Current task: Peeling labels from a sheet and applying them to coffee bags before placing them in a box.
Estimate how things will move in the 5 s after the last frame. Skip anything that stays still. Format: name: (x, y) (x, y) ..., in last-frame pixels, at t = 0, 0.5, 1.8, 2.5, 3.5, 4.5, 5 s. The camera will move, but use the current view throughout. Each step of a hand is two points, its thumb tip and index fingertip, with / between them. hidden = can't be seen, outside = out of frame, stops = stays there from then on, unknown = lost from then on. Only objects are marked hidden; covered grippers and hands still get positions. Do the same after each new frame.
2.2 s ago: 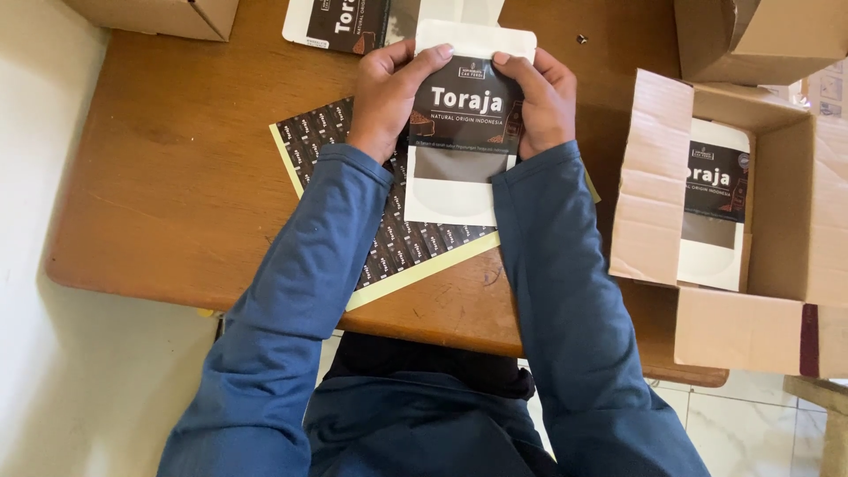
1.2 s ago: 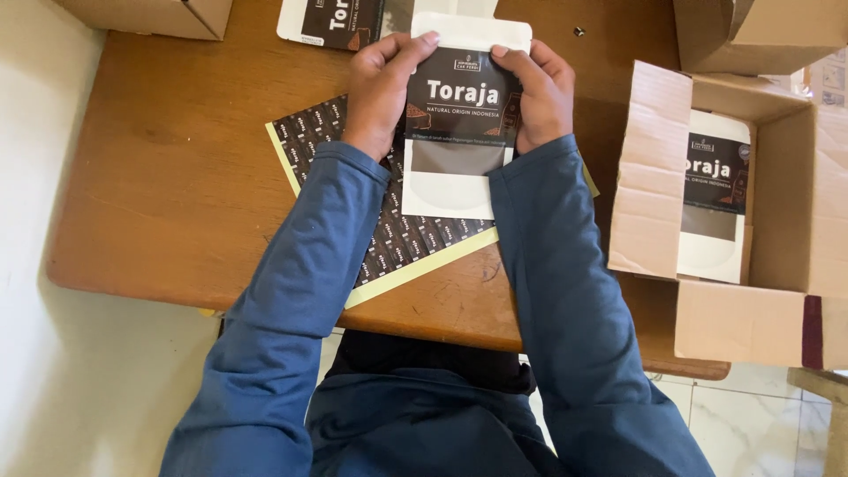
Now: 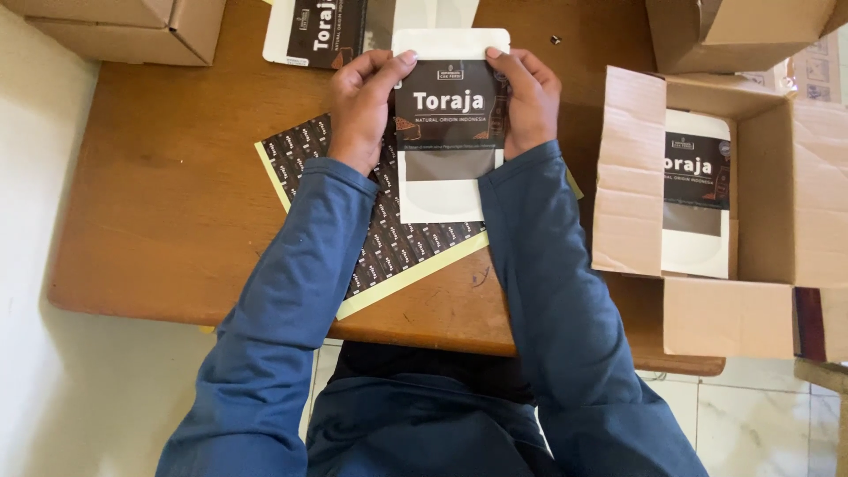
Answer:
white Toraja coffee pouch with dark label: (449, 126) (447, 123) (441, 155) (441, 161) (439, 145) stops
left hand: (410, 57)/(405, 65) (405, 56)/(400, 64) (421, 56)/(422, 84) (428, 57)/(433, 85) (440, 77)/(433, 73) (412, 53)/(403, 93) (439, 74)/(427, 61)
right hand: (491, 53)/(497, 67) (494, 50)/(496, 64) (457, 67)/(458, 81) (469, 54)/(456, 89) (487, 41)/(467, 74) (455, 71)/(458, 67) (491, 50)/(502, 68)

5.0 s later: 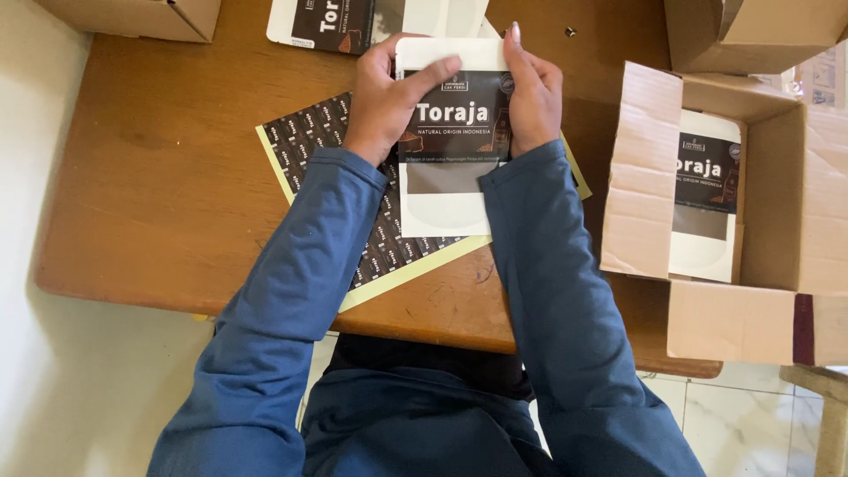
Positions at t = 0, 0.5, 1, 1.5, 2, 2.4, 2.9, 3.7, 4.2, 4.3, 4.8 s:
white Toraja coffee pouch with dark label: (452, 136) (452, 138) (450, 138) (455, 140) (453, 130) (451, 125) (447, 114) (452, 115) stops
left hand: (455, 61)/(441, 48) (425, 38)/(413, 83) (451, 62)/(444, 56) (459, 70)/(453, 65) (446, 59)/(444, 63) (442, 49)/(437, 67) (423, 37)/(422, 52) (420, 35)/(417, 53) (416, 36)/(422, 49) (413, 36)/(419, 52) (450, 64)/(434, 62)
right hand: (508, 39)/(517, 58) (476, 50)/(476, 70) (474, 55)/(474, 65) (471, 71)/(474, 68) (479, 63)/(484, 62) (487, 59)/(486, 52) (503, 53)/(516, 61) (509, 48)/(511, 66) (507, 51)/(519, 79) (503, 51)/(503, 69) (512, 37)/(502, 70)

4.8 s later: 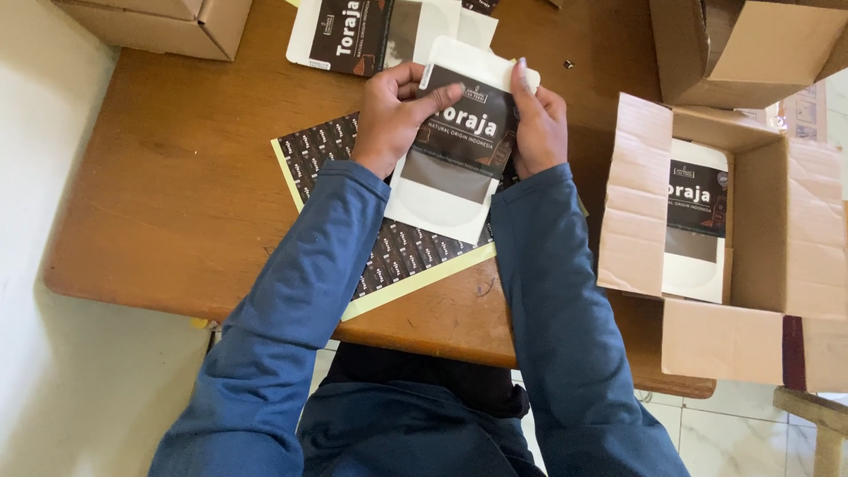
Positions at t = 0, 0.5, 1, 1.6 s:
white Toraja coffee pouch with dark label: (458, 140) (462, 132) (445, 130) (458, 123)
left hand: (459, 89)/(443, 87) (433, 63)/(448, 77) (422, 69)/(435, 79) (421, 64)/(431, 78)
right hand: (516, 67)/(506, 96) (530, 65)/(530, 84) (500, 84)/(504, 75) (524, 69)/(499, 83)

